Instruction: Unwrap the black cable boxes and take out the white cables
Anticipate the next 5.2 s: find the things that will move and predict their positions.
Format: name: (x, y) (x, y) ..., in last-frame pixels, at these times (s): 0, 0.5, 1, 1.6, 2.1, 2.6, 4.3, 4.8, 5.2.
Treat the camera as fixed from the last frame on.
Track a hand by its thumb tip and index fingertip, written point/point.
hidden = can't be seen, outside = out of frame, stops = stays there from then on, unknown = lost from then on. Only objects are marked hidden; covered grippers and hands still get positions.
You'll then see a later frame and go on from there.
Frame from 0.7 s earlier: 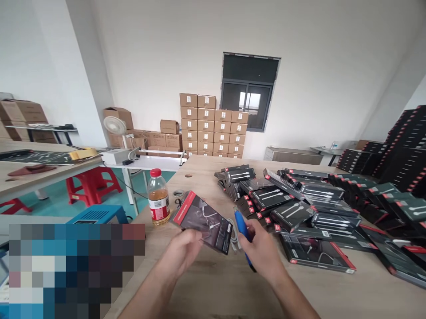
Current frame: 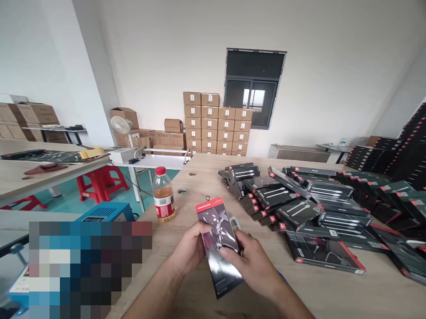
black cable box with red top: (218, 246) (226, 238) (230, 277) (215, 248) (227, 242) (193, 222) (219, 262) hidden hidden
clear plastic wrap: hidden (227, 253) (257, 227) (238, 244) (240, 257) (237, 275) (418, 293) hidden hidden
left hand: (213, 224)/(219, 223) (231, 230)/(231, 230) (234, 291)/(237, 280) (214, 241)/(223, 236) (228, 231)/(235, 217) (185, 204)/(200, 204) (234, 277)/(264, 261) unknown
right hand: (224, 245)/(224, 242) (235, 231)/(233, 246) (273, 209)/(263, 221) (245, 224)/(238, 243) (232, 237)/(240, 255) (225, 263)/(245, 276) outside unknown

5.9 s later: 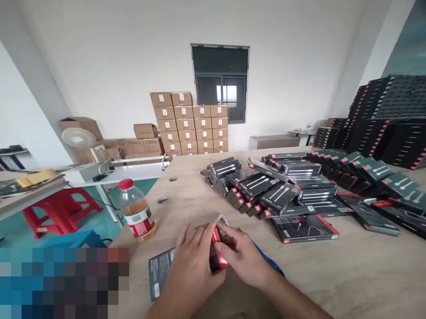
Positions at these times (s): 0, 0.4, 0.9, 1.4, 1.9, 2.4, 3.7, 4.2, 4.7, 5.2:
black cable box with red top: (186, 263) (190, 262) (192, 263) (186, 263) (178, 264) (166, 276) (161, 288) stops
coiled white cable: hidden hidden hidden hidden hidden (220, 240) (217, 249) stops
black inner tray: hidden hidden hidden hidden hidden (222, 234) (218, 242) (220, 246) stops
left hand: (216, 265)/(220, 230) (225, 266)/(224, 235) (223, 274)/(234, 244) (219, 268)/(226, 241) (210, 253)/(214, 228) (203, 257)/(205, 227) (214, 253)/(215, 262) (214, 250)/(211, 260) (220, 245)/(219, 254) (213, 246)/(208, 258)
right hand: (214, 248)/(208, 228) (223, 256)/(211, 230) (227, 263)/(218, 260) (226, 251)/(222, 241) (223, 244)/(212, 249) (241, 222)/(240, 212) (227, 245)/(226, 250) (230, 236)/(229, 241) (228, 238)/(227, 241) (226, 240)/(225, 244)

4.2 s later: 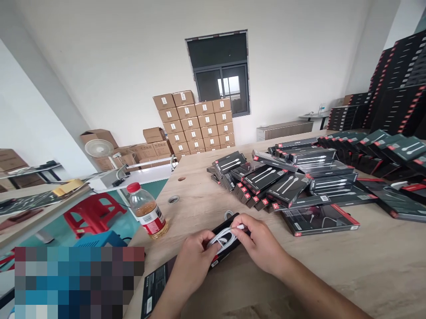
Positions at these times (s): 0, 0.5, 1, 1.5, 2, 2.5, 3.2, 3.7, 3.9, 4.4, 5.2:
black cable box with red top: (174, 276) (174, 279) (174, 279) (173, 280) (159, 281) (163, 267) (204, 239) (208, 242) (203, 229) (217, 244) (222, 258)
coiled white cable: (223, 237) (222, 238) (222, 239) (225, 230) (240, 209) (241, 215) (243, 224) stops
black inner tray: (225, 237) (225, 238) (225, 238) (227, 239) (222, 234) (214, 214) (213, 231) hidden hidden hidden hidden
left hand: (220, 241)/(218, 251) (225, 237)/(225, 245) (219, 238)/(215, 250) (216, 235)/(215, 230) (204, 262)/(207, 231) (201, 240)/(197, 211) (217, 243)/(212, 211) (223, 251)/(212, 229) (217, 236)/(204, 219) (204, 233)/(197, 217) (203, 246)/(212, 240)
right hand: (234, 228)/(234, 233) (233, 230)/(232, 233) (231, 232)/(231, 235) (237, 222)/(237, 227) (240, 208)/(238, 199) (242, 211)/(235, 202) (227, 241)/(217, 222) (234, 238)/(224, 220) (229, 244)/(224, 216) (235, 235)/(233, 218) (236, 238)/(228, 236)

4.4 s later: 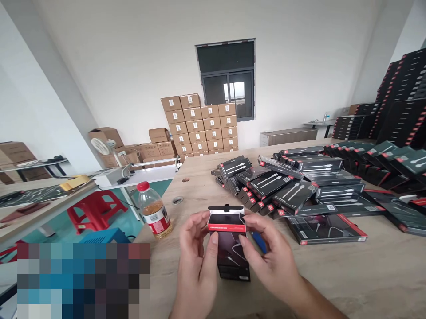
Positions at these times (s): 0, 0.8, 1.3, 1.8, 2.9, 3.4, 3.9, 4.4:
black cable box with red top: (230, 245) (236, 259) (234, 257) (161, 280) (115, 292) (93, 316) stops
blue utility knife: (260, 242) (260, 242) (260, 242) (260, 242) (260, 242) (260, 242) (265, 258) (268, 269)
black cable box with red top: (295, 195) (295, 195) (295, 195) (295, 195) (297, 193) (299, 199) (208, 227) (190, 227)
left hand: (214, 234)/(207, 218) (213, 246)/(223, 241) (216, 249)/(226, 240) (176, 247)/(158, 213) (130, 269)/(129, 244) (205, 248)/(198, 227) (218, 232)/(240, 230) (176, 220)/(195, 217)
right hand: (244, 238)/(243, 221) (246, 240)/(240, 238) (247, 244)/(238, 241) (248, 236)/(246, 237) (278, 208)/(272, 196) (301, 203)/(293, 188) (235, 241)/(225, 250) (277, 266)/(275, 263)

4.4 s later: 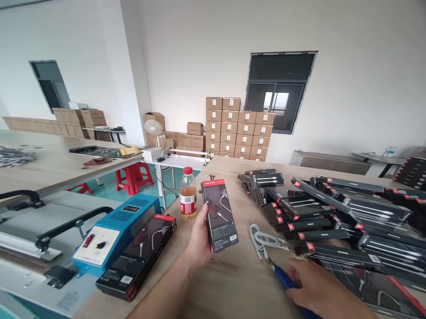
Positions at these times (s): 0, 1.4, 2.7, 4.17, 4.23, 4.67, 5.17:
blue utility knife: (290, 286) (267, 241) (268, 241) (266, 235) (262, 237) (258, 268) (287, 273)
black cable box with red top: (220, 214) (248, 238) (248, 239) (241, 224) (241, 224) (239, 226) (230, 223)
left hand: (210, 204)/(226, 208) (239, 220)/(258, 233) (238, 221)/(259, 238) (239, 223)/(248, 221) (244, 230)/(248, 221) (254, 245)/(253, 237) (232, 227)/(240, 222)
right hand: (296, 289)/(295, 285) (266, 246)/(265, 238) (268, 244)/(265, 235) (269, 243)/(265, 234) (266, 245)/(262, 237) (254, 246)/(254, 247) (277, 253)/(277, 252)

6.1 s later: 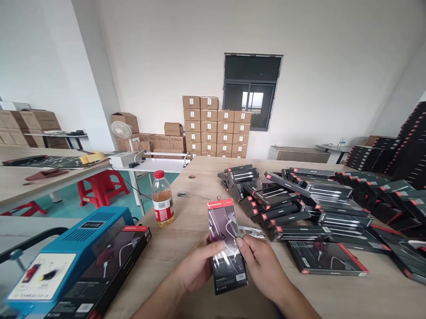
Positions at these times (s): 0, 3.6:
black cable box with red top: (226, 245) (212, 237)
left hand: (226, 239)/(233, 234) (223, 252)/(217, 213)
right hand: (238, 237)/(244, 259) (356, 277)/(340, 263)

